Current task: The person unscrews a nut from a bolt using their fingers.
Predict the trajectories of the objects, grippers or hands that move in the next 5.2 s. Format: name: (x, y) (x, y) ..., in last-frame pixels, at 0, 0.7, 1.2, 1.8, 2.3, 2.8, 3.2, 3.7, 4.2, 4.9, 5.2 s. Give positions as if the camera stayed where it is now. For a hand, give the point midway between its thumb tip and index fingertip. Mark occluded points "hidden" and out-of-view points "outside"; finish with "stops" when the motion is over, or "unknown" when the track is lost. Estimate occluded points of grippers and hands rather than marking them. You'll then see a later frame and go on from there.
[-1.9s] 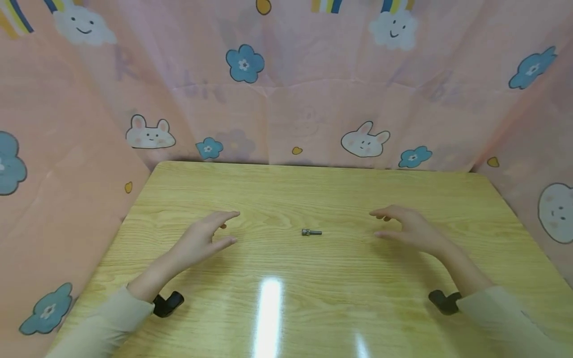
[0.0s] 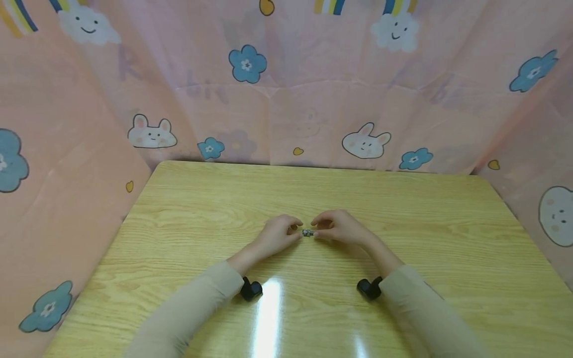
silver metal bolt: (311, 234) (307, 234) (307, 230) (307, 222) (305, 221) (311, 222) (303, 223) stops
silver hex nut: (309, 234) (308, 234) (308, 231) (309, 222) (306, 222) stops
right hand: (320, 230) (315, 234) (315, 233) (317, 217) (316, 217) (312, 220) (311, 218) stops

